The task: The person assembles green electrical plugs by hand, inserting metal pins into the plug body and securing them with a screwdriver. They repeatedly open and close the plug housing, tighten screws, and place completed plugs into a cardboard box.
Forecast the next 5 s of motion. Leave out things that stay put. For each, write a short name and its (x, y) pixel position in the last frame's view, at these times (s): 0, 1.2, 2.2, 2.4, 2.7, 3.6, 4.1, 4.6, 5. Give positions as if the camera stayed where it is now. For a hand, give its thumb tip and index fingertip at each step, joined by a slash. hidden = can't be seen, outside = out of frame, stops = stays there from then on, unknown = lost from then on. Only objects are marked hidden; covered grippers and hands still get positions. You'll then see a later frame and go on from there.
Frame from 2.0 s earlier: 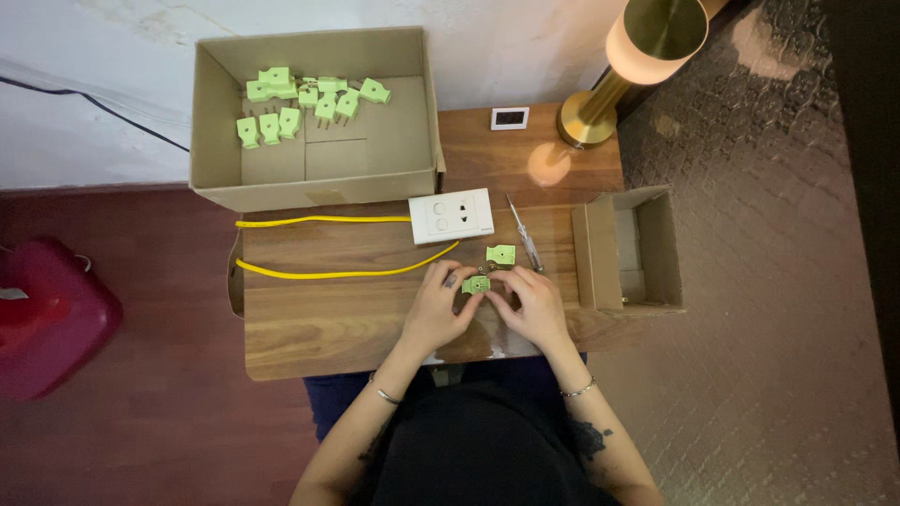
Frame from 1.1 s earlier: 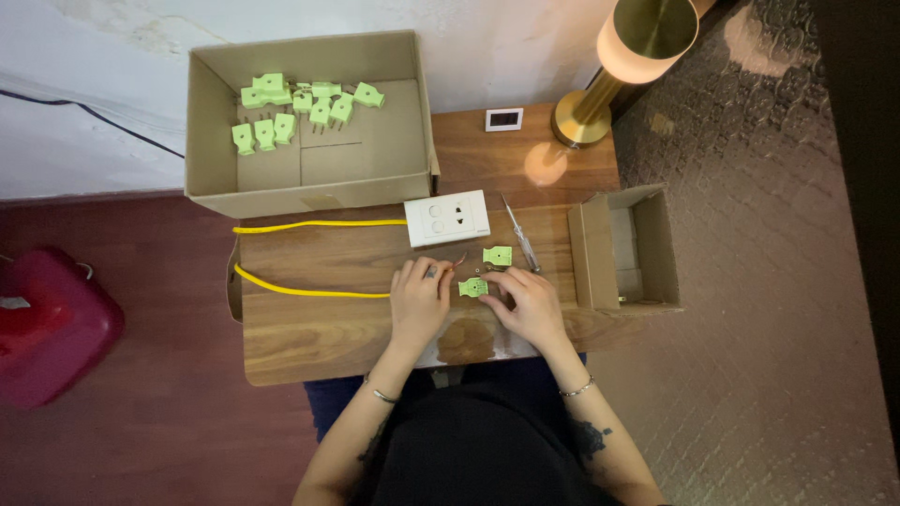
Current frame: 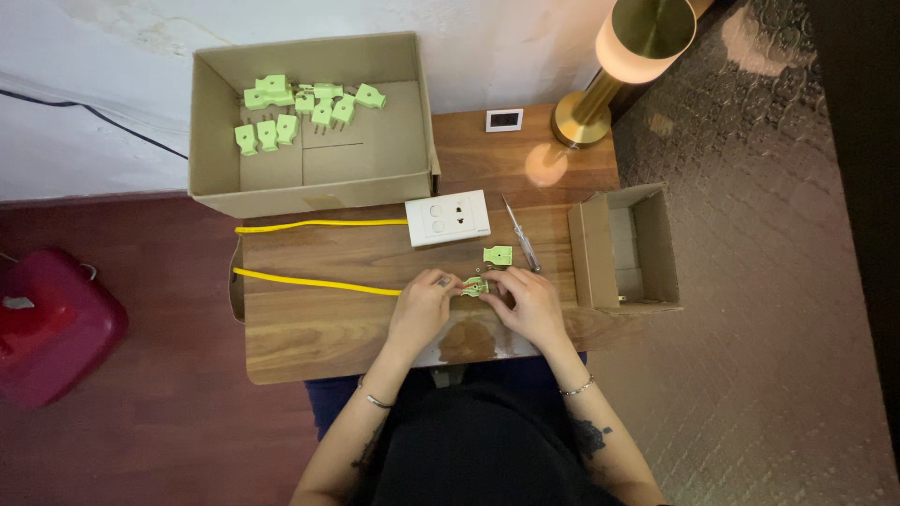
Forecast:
right hand: (483, 298)/(485, 279) (498, 281)/(497, 273) (495, 284)/(493, 284) (492, 288)/(491, 288) (495, 288)/(490, 291) (488, 294)/(486, 287) (490, 288)/(488, 283) (503, 274)/(501, 270) (501, 276)/(500, 274)

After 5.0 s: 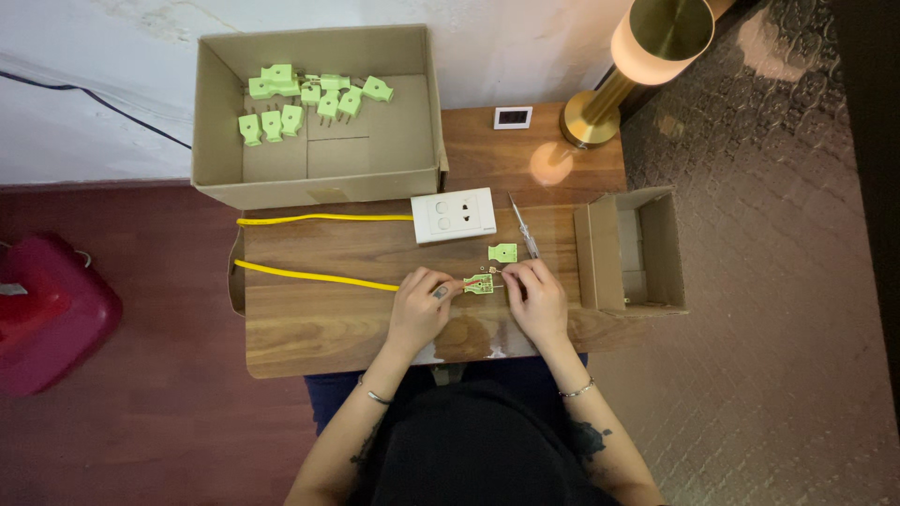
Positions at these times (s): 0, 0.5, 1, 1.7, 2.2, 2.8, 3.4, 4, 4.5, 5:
right hand: (506, 276)/(505, 274) (503, 278)/(497, 279) (507, 281)/(494, 281) (489, 287)/(490, 283) (489, 286)/(491, 282) (490, 287)/(492, 275) (488, 288)/(488, 280) (510, 271)/(503, 260) (509, 271)/(507, 252) (515, 268)/(511, 254)

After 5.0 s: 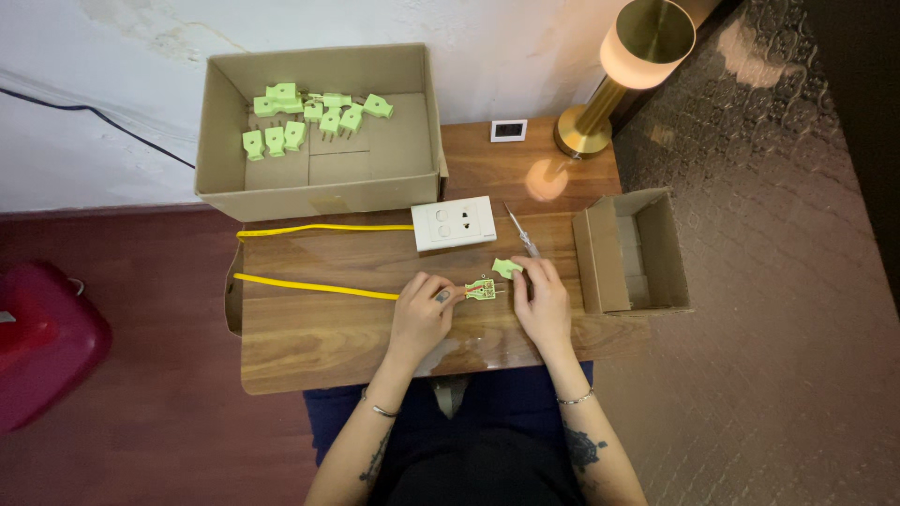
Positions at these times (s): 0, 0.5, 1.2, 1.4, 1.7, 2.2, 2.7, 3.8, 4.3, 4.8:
green plug cover: (506, 268) (506, 265) (492, 280) (485, 286) (482, 289) (480, 289) (481, 293) stops
left hand: (459, 292)/(462, 294) (460, 293)/(461, 294) (460, 293)/(462, 294) (460, 293)/(462, 293) (461, 293)/(462, 294) (463, 292)/(459, 292) (468, 301)/(469, 283) (480, 302)/(476, 295) stops
right hand: (516, 274)/(512, 260) (508, 277)/(513, 256) (495, 290)/(493, 269) (490, 296)/(486, 276) (486, 299)/(483, 279) (483, 300)/(481, 282) (484, 304)/(483, 286) (492, 300)/(495, 297) (488, 303)/(491, 297) (487, 303)/(488, 290)

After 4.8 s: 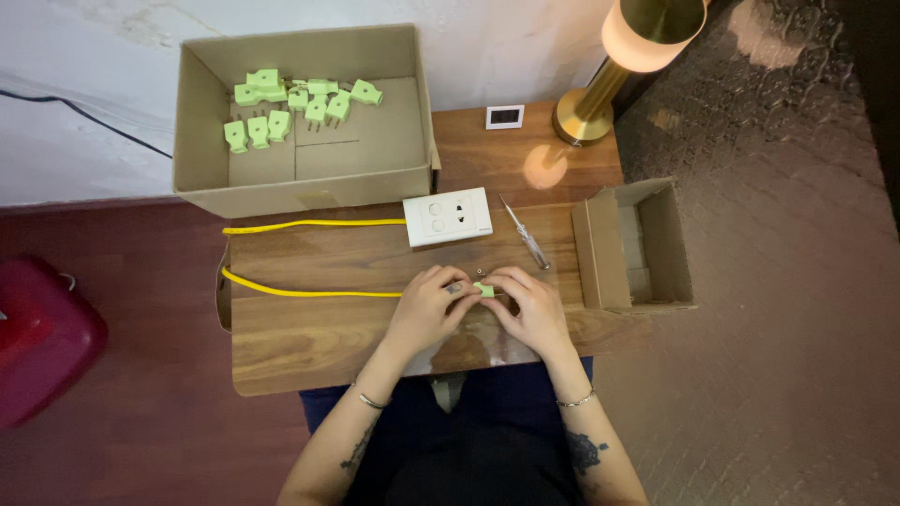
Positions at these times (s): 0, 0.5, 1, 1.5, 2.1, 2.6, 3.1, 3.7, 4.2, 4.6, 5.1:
green plug body: (484, 291) (480, 293) (479, 293) (479, 293) (483, 292) (487, 290) (487, 289) (486, 289) (482, 295) (483, 297) (470, 260)
left hand: (475, 297)/(471, 296) (465, 280)/(467, 280) (460, 279)/(463, 269) (462, 276)/(461, 274) (471, 288)/(470, 283) (477, 297)/(476, 292) (477, 297)/(476, 290) (470, 304)/(475, 297) (466, 307)/(475, 298) (471, 306)/(476, 294) (468, 275)/(465, 263)
right hand: (482, 300)/(484, 286) (482, 299)/(484, 285) (482, 299)/(484, 285) (483, 299)/(485, 283) (484, 298)/(485, 283) (485, 298)/(486, 282) (485, 298)/(485, 282) (483, 297)/(484, 282) (485, 305)/(484, 288) (487, 304)/(489, 278) (493, 283)/(488, 271)

